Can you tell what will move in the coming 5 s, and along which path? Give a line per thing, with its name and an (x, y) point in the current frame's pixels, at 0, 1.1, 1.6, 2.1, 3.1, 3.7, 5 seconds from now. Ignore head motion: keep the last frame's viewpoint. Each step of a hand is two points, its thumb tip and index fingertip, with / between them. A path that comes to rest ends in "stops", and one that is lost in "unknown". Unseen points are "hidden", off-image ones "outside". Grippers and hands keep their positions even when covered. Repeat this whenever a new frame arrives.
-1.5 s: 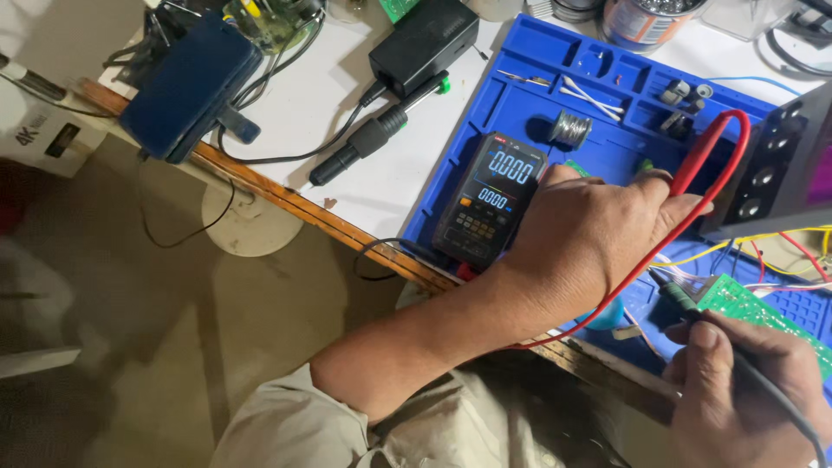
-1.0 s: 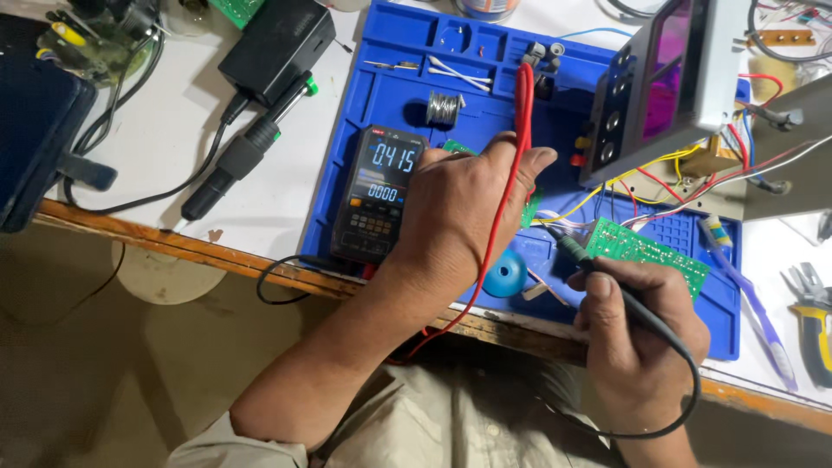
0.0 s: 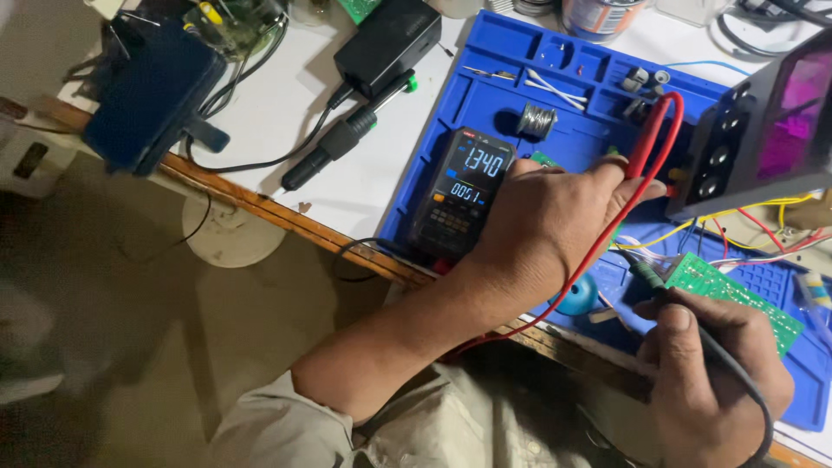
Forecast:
red test probe with lead: (646, 143) (621, 149) (645, 296) (643, 338) (634, 330) (636, 334) (650, 351)
black test probe with lead: (679, 312) (718, 344) (783, 391) (742, 377) (799, 421) (764, 400) (748, 389)
left hand: (665, 210)/(610, 204) (643, 206)/(600, 226) (694, 321)/(699, 278) (674, 342)/(687, 301) (666, 342)/(663, 295) (668, 345)/(669, 300) (694, 362)/(706, 320)
right hand: (682, 312)/(683, 307) (723, 366)/(726, 351) (777, 414)/(781, 396) (734, 396)/(756, 377) (781, 441)/(812, 435) (753, 426)/(776, 410) (740, 409)/(753, 393)

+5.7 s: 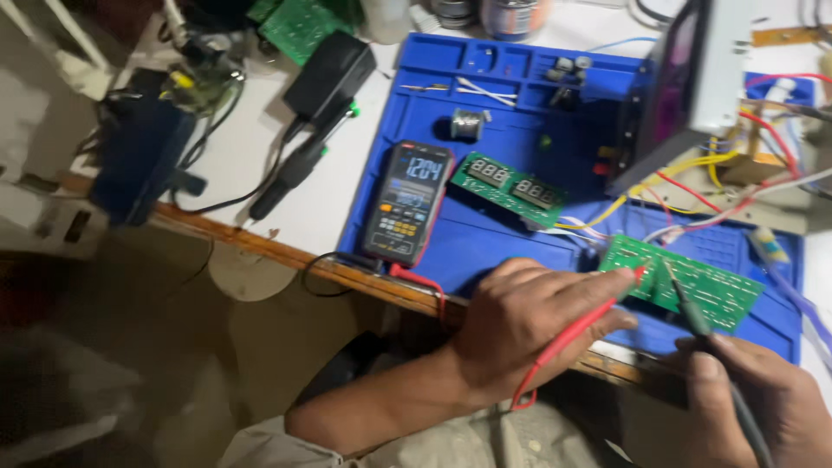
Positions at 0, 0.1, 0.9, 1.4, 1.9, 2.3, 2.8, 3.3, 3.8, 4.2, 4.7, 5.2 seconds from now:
red test probe with lead: (582, 325) (578, 322) (580, 321) (581, 322) (598, 330) (589, 325) (567, 343) (564, 352) (570, 401) (566, 400) stops
black test probe with lead: (705, 338) (703, 334) (708, 331) (710, 336) (723, 350) (730, 354) (717, 350) (680, 352) (666, 377) stops
left hand: (635, 332)/(634, 288) (633, 329)/(631, 282) (639, 328)/(633, 286) (638, 328)/(633, 285) (651, 339)/(655, 294) (629, 334)/(627, 286) (597, 312)/(619, 284) (598, 308)/(614, 297) (589, 386)/(613, 385) (578, 389)/(605, 393) (577, 399)/(604, 396) (574, 403)/(605, 394)
right hand: (703, 371)/(716, 346) (706, 361)/(714, 347) (714, 362)/(717, 342) (715, 362)/(724, 347) (729, 359)/(749, 343) (720, 373)/(738, 355) (693, 359)/(696, 341) (656, 369)/(668, 354) (640, 390)/(644, 375) (637, 389)/(640, 377) stops

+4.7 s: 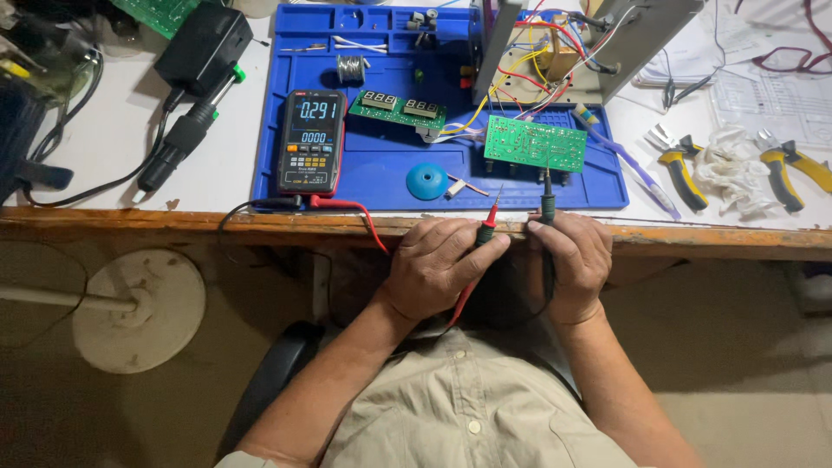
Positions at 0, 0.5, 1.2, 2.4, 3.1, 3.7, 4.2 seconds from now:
red test probe with lead: (478, 250) (478, 247) (469, 246) (384, 273) (297, 144) (251, 74) (217, 94)
black test probe with lead: (547, 226) (550, 223) (547, 224) (456, 257) hidden hidden (249, 95)
left hand: (493, 262)/(510, 247) (491, 263)/(510, 245) (481, 250)/(508, 232) (441, 278)/(491, 259) outside (275, 101)/(261, 61) (312, 214)/(284, 153)
right hand: (529, 244)/(530, 232) (529, 240)/(528, 232) (535, 247)/(536, 234) (454, 312)/(443, 287) (533, 257)/(530, 222) (529, 257)/(524, 225) (350, 226)/(344, 208)

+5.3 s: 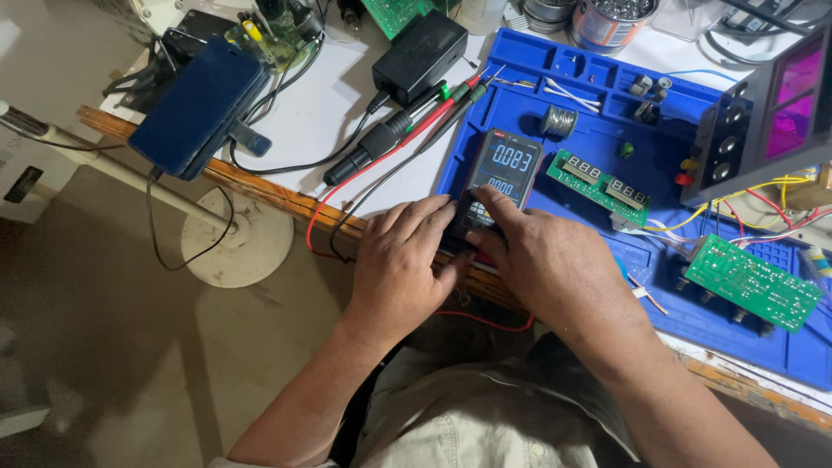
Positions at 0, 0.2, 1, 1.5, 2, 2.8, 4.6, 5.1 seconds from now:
slim black digital multimeter: (494, 186) (494, 186) (494, 186) (494, 186) (492, 193) (472, 209) (338, 90) (338, 90)
left hand: (463, 262)/(457, 213) (463, 262)/(455, 212) (463, 263)/(456, 213) (469, 265)/(442, 246) (462, 270)/(455, 253) (446, 275)/(451, 287) unknown
right hand: (477, 247)/(484, 199) (476, 246)/(481, 196) (475, 248)/(483, 199) (498, 277)/(523, 276) (490, 270)/(503, 251) (497, 292)/(469, 257) unknown

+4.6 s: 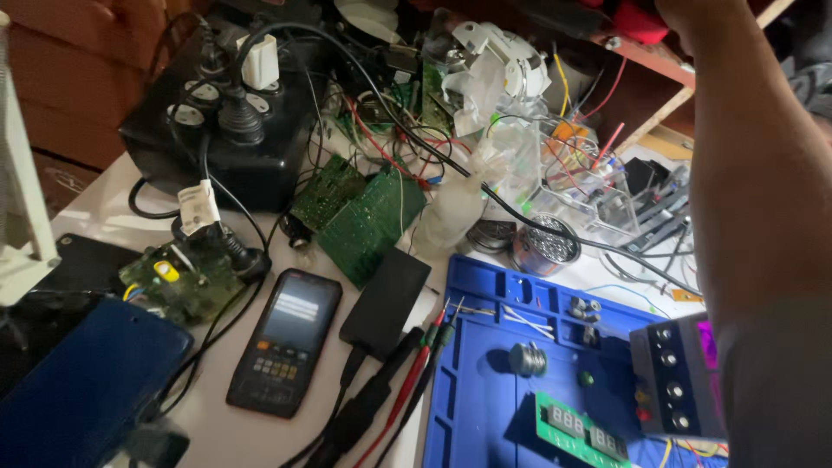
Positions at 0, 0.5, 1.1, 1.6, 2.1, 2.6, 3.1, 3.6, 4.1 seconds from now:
red multimeter with rotary dial: hidden hidden (679, 274) outside stops

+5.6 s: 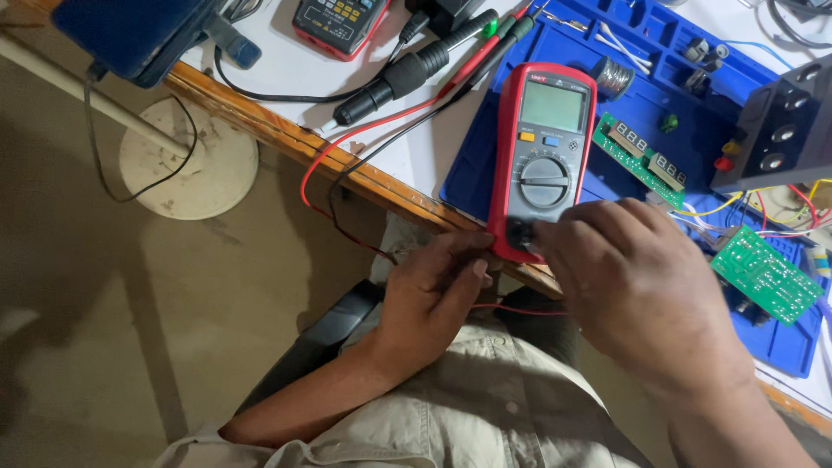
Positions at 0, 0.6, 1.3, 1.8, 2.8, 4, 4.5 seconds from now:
red test probe with lead: (476, 61) (476, 61) (476, 61) (476, 61) hidden (741, 339) (720, 363)
black test probe with lead: (495, 55) (495, 55) (495, 55) (495, 55) hidden (748, 338) (723, 297)
left hand: (479, 271)/(489, 248) (483, 279)/(496, 249) (470, 282)/(483, 272) (437, 224)/(449, 205) (512, 289)/(492, 268) (729, 348)/(762, 320) (722, 386)/(752, 386)
right hand: (542, 241)/(572, 265) (544, 259)/(535, 236) (545, 183)/(565, 189) (576, 207)/(580, 193) (664, 367)/(709, 344) (789, 357)/(776, 332) (722, 331)/(689, 320)

